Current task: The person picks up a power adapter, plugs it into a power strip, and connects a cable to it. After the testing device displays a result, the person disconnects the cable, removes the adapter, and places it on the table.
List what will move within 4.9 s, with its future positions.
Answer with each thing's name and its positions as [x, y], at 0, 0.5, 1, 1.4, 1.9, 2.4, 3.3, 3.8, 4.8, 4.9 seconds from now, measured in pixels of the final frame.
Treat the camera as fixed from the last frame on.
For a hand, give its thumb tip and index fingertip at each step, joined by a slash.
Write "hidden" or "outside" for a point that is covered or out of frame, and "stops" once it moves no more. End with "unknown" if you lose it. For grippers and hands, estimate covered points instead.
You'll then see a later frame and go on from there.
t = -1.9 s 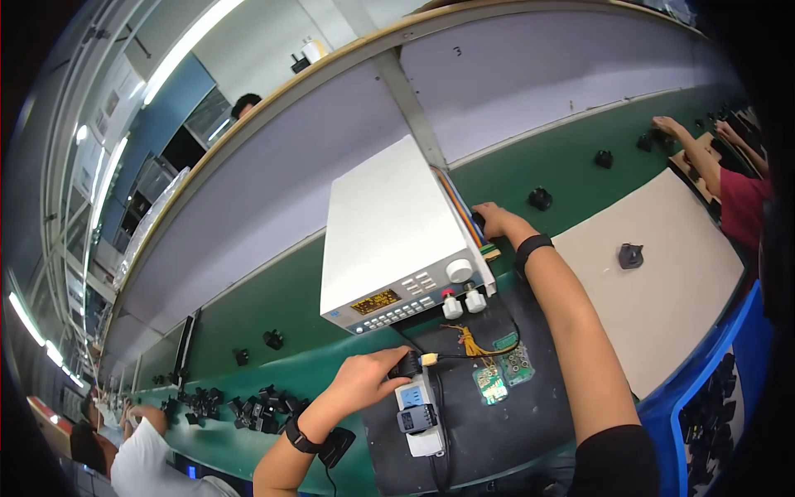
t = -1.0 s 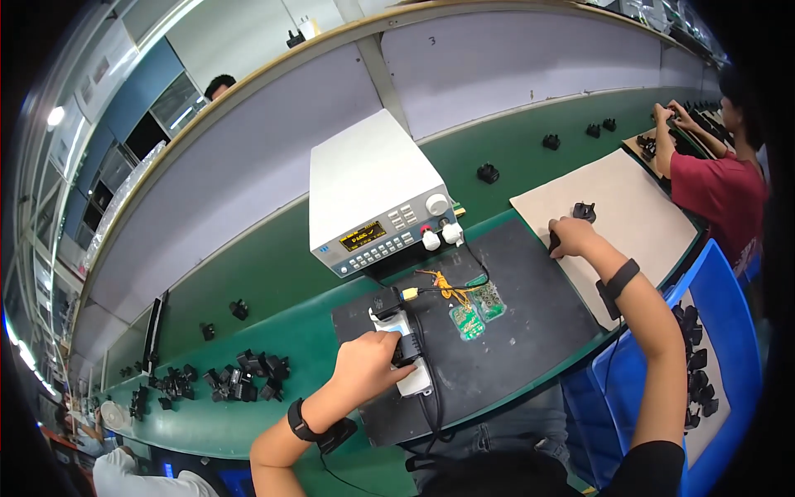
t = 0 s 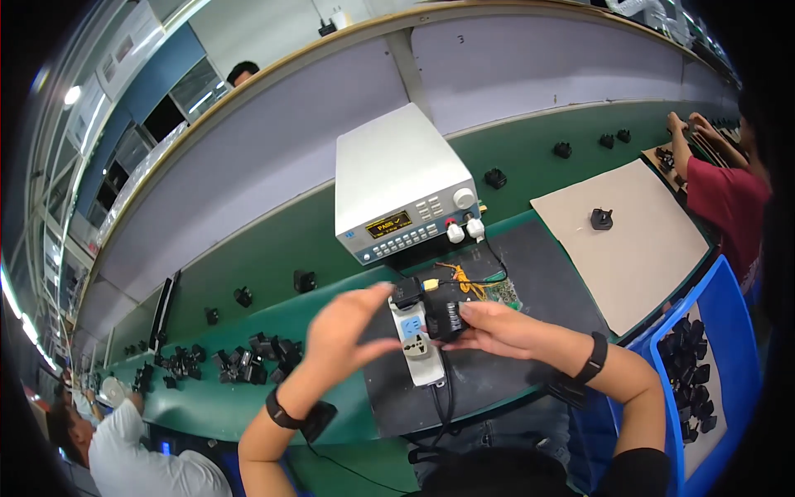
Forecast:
black power adapter: [407, 292] [407, 292] [407, 292] [407, 292] [405, 291] [407, 294] [300, 270] [284, 279] stops
black power adapter: [445, 312] [412, 337] [417, 339] stops
black power adapter: [496, 179] [496, 179] [496, 179] [496, 179] [496, 179] [471, 185] [539, 259] [388, 312] [404, 290] [405, 289]
black test cable with yellow plug: [431, 285] [425, 286] [450, 328] [441, 333] [446, 334] [446, 334] [446, 334] [441, 318] [432, 287] [432, 286]
left hand: [386, 334]/[378, 289] [407, 355]/[406, 320] [410, 361]/[413, 328] [410, 363]/[413, 328] [407, 317]/[398, 278] [405, 321]/[397, 286] [308, 285]/[294, 274] [403, 335]/[394, 282] [399, 311]/[392, 288] [398, 313]/[393, 289]
right hand: [460, 307]/[434, 313] [428, 291]/[421, 276] [456, 333]/[450, 321] [445, 342]/[439, 330] [501, 216]/[494, 192] [476, 203]/[467, 182] [549, 261]/[532, 245] [420, 300]/[395, 301] [438, 294]/[434, 287] [436, 293]/[432, 286]

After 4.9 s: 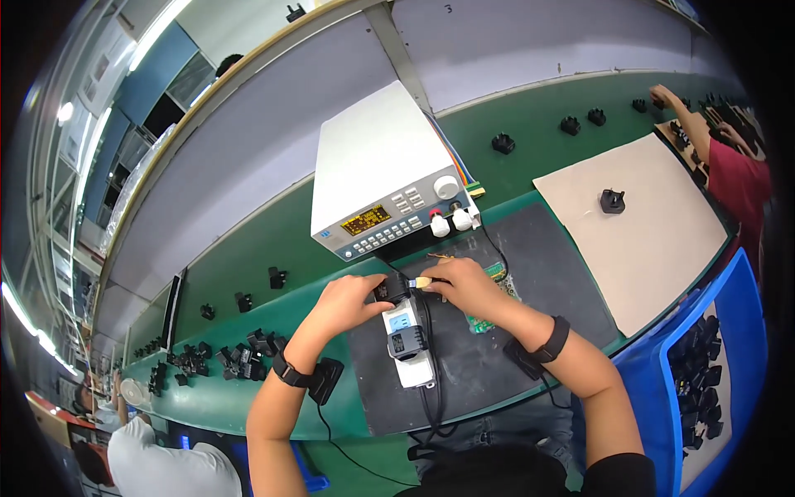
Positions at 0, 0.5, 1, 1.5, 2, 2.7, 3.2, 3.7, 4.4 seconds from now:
black power adapter: [406, 340] [406, 340] [406, 340] [406, 340] [410, 340] [407, 347] [289, 266] [268, 281] [268, 281]
black power adapter: [502, 143] [502, 143] [502, 143] [502, 143] [502, 143] [461, 162] [436, 200] [348, 330] [412, 345]
black test cable with yellow plug: [422, 282] [418, 282] [417, 283] [412, 284] [412, 284] [412, 284] [412, 284] [412, 284] [443, 296]
left hand: [390, 309]/[385, 283] [390, 310]/[384, 283] [390, 308]/[383, 281] [397, 333]/[390, 291] [419, 360]/[405, 328] [414, 369]/[400, 336] [299, 272]/[285, 261] [394, 345]/[387, 300] [418, 360]/[404, 328]
right hand: [429, 288]/[425, 280] [423, 285]/[421, 279] [421, 286]/[417, 278] [447, 321]/[457, 310] [484, 370]/[485, 356] [473, 174]/[459, 153] [508, 229]/[508, 211] [399, 310]/[388, 312] [450, 302]/[445, 291]

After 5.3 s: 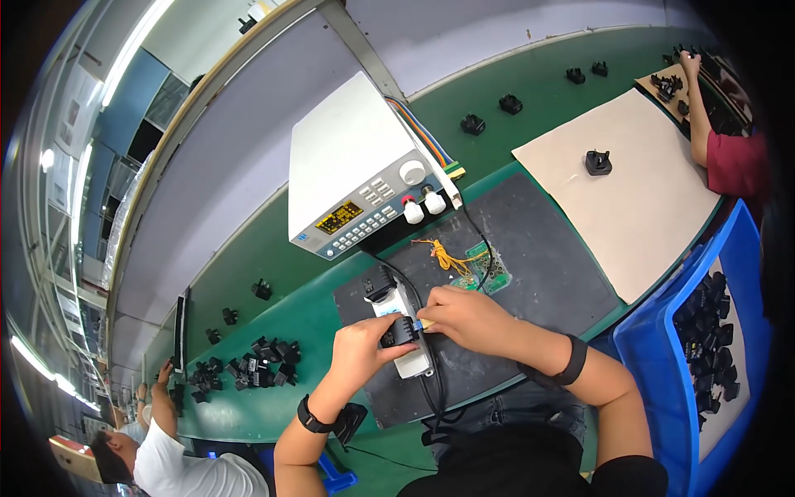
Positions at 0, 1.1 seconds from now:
right hand: [431, 332]/[420, 317] [473, 283]/[460, 260]

